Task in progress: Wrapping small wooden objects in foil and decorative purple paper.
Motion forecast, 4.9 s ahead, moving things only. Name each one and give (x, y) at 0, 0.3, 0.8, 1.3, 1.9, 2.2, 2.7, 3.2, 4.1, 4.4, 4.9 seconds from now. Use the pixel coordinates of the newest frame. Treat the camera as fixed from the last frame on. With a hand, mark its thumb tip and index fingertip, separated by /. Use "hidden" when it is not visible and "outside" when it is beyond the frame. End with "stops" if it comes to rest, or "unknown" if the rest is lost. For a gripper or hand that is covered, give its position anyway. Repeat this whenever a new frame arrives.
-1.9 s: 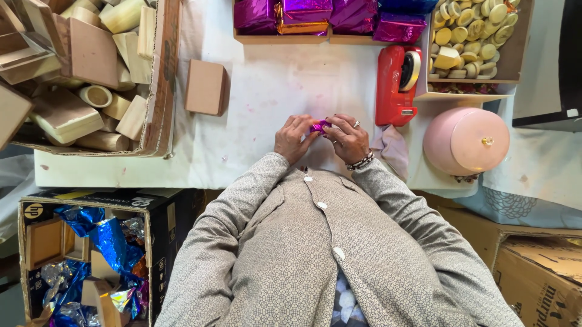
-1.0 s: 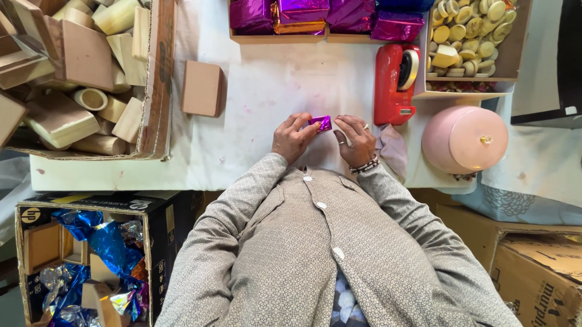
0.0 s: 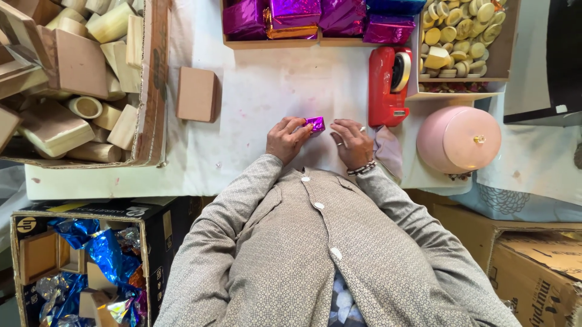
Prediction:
small purple foil-wrapped block: (314, 124) (313, 125) (314, 124) (314, 125) (302, 90) (299, 84) (300, 80) (301, 80) (298, 83) stops
piece of clear adhesive tape: hidden hidden hidden (405, 97) (403, 106) (404, 105) (401, 114) (401, 115) (303, 83) (301, 80) hidden
left hand: (309, 132)/(310, 125) (307, 131)/(309, 125) (307, 132)/(309, 125) (312, 137)/(309, 127) (300, 99)/(299, 89) (296, 92)/(294, 82) (297, 88)/(296, 78) (298, 90)/(297, 79) (299, 94)/(296, 86) (299, 95)/(296, 87) (302, 97)/(298, 88)
right hand: (331, 133)/(332, 126) (393, 112)/(394, 108) (399, 102)/(399, 104) (405, 99)/(406, 98) (403, 108)/(407, 105) (405, 108)/(409, 107) (403, 115)/(408, 114) (401, 117)/(408, 116) (304, 86)/(311, 82) (302, 81)/(309, 78) (307, 88)/(310, 82)

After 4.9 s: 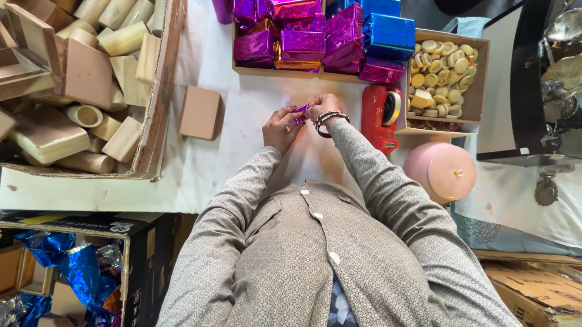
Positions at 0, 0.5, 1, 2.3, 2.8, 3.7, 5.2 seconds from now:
small purple foil-wrapped block: (301, 113) (301, 114) (301, 113) (296, 111) (281, 118) (264, 128) (239, 16)
left hand: (303, 122)/(300, 114) (303, 124)/(300, 116) (302, 123)/(299, 117) (302, 121)/(284, 97) (271, 116)/(268, 118) (259, 146)/(250, 113) (243, 42)/(208, 9)
right hand: (307, 114)/(310, 109) (307, 114)/(313, 112) (307, 115)/(311, 115) (329, 159)/(338, 164) (329, 161)/(337, 165) (328, 154)/(335, 160) (329, 154)/(336, 163)

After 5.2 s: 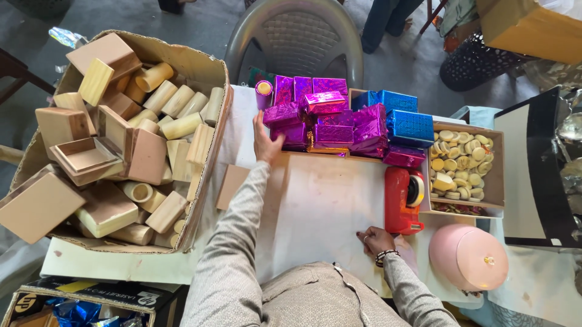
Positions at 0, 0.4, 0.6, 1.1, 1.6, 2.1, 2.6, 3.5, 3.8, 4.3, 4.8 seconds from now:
small purple foil-wrapped block: (282, 114) (276, 126) stops
pale rectangular wooden block: (166, 212) (166, 212) (166, 212) (166, 212) (166, 212) (166, 212) (166, 212) (183, 205) (176, 204) (160, 205) (290, 215)
small pale pink cloth: (406, 252) (406, 252) (406, 252) (387, 250) (370, 234) (355, 239) (354, 237) (353, 239) (346, 237) (342, 242) (340, 243)
left hand: (283, 134)/(258, 110) (296, 216)/(298, 202) (306, 235)/(306, 218) (300, 233)/(299, 218) (279, 263)/(268, 251) (281, 264)/(270, 256) (180, 251)/(173, 247) (177, 222)/(163, 204) (165, 208)/(162, 203) (170, 222)/(149, 214) (288, 233)/(277, 209)
right hand: (357, 233)/(364, 242) (356, 233)/(362, 242) (354, 234)/(360, 242) (383, 264)/(386, 248) (381, 240)/(376, 232) (357, 249)/(352, 232) (357, 249)/(353, 233) (353, 251)/(351, 234) (348, 249)/(347, 233) (343, 253)/(343, 238) (343, 255)/(344, 239)

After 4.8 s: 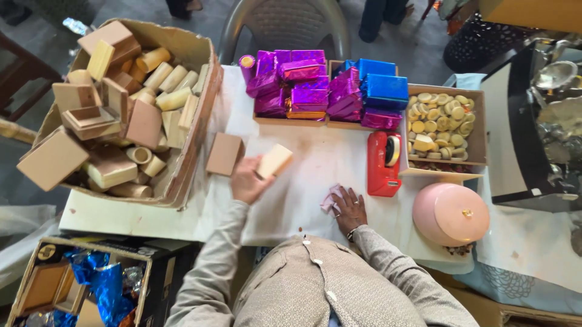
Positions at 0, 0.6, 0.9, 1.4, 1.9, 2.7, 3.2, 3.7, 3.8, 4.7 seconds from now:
pale rectangular wooden block: (274, 162) (304, 183) (309, 192) (307, 193) (327, 183) (320, 182) (306, 182) (311, 194) (307, 188) (310, 181)
small pale pink cloth: (331, 198) (333, 201) (337, 204) (342, 204) (309, 191) (292, 186) (313, 171) (331, 169) (332, 177) (317, 183)
left hand: (273, 178)/(261, 156) (304, 200)/(291, 183) (308, 192)/(288, 185) (307, 198)/(295, 191) (311, 194)/(316, 190) (304, 180)/(318, 185) (302, 174)/(313, 172) (304, 183)/(315, 180) (300, 178)/(312, 175) (298, 167)/(309, 163)
right hand: (333, 208)/(334, 194) (341, 212)/(340, 200) (350, 203)/(340, 195) (348, 212)/(348, 205) (317, 197)/(313, 191) (295, 189)/(292, 182) (318, 173)/(320, 170) (332, 161)/(330, 163) (336, 166)/(334, 170) (332, 163)/(323, 161)

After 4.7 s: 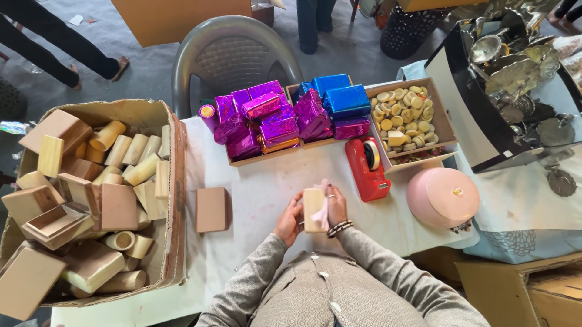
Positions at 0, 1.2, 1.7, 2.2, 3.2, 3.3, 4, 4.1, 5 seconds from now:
pale rectangular wooden block: (315, 210) (302, 207) (316, 219) (302, 191) (317, 216) (316, 213) (315, 208) (314, 211) (294, 196)
small pale pink cloth: (322, 209) (306, 190) (323, 200) (321, 211) (320, 186) (325, 190) (323, 185) (317, 184) (312, 216)
left hand: (300, 201)/(307, 193) (300, 183)/(306, 183) (318, 198)/(318, 194) (289, 186)/(281, 184) (313, 201)/(316, 192) (310, 197)/(311, 189) (319, 209)/(311, 194) (313, 203)/(312, 194) (286, 183)/(277, 185)
right hand: (330, 185)/(320, 185) (308, 199)/(303, 183) (321, 183)/(314, 189) (323, 182)/(317, 180) (326, 180)/(322, 186) (328, 179)/(322, 188) (320, 182)/(321, 179) (317, 196)/(313, 187) (312, 199)/(308, 196)

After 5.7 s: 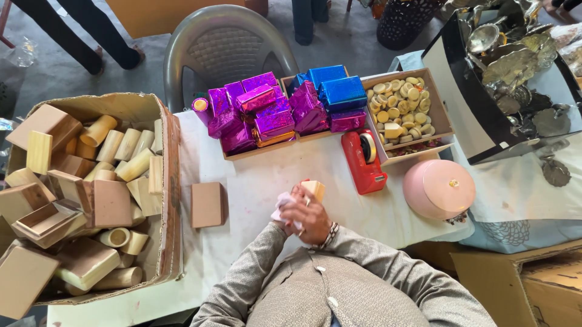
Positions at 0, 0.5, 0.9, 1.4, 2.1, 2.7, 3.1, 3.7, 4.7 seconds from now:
pale rectangular wooden block: (309, 196) (303, 203) (291, 188) (300, 204) (289, 192) (308, 206) (309, 211) (294, 187) (308, 216)
small pale pink cloth: (285, 207) (319, 188) (310, 212) (297, 190) (308, 213) (312, 174) (304, 181) (317, 199) (304, 189)
left hand: (298, 199)/(304, 195) (301, 189)/(300, 185) (281, 180)/(270, 181) (289, 191)/(299, 186) (282, 181)/(275, 180) (306, 192)/(308, 183) (302, 196)/(306, 190) (284, 186)/(274, 185) (303, 201)/(310, 197)
right hand: (288, 217)/(284, 212) (318, 176)/(313, 182) (304, 188)/(302, 187) (302, 206)/(291, 196) (310, 192)/(304, 192) (310, 181)/(307, 174) (308, 192)/(300, 187) (311, 187)/(308, 186) (306, 201)/(301, 195)

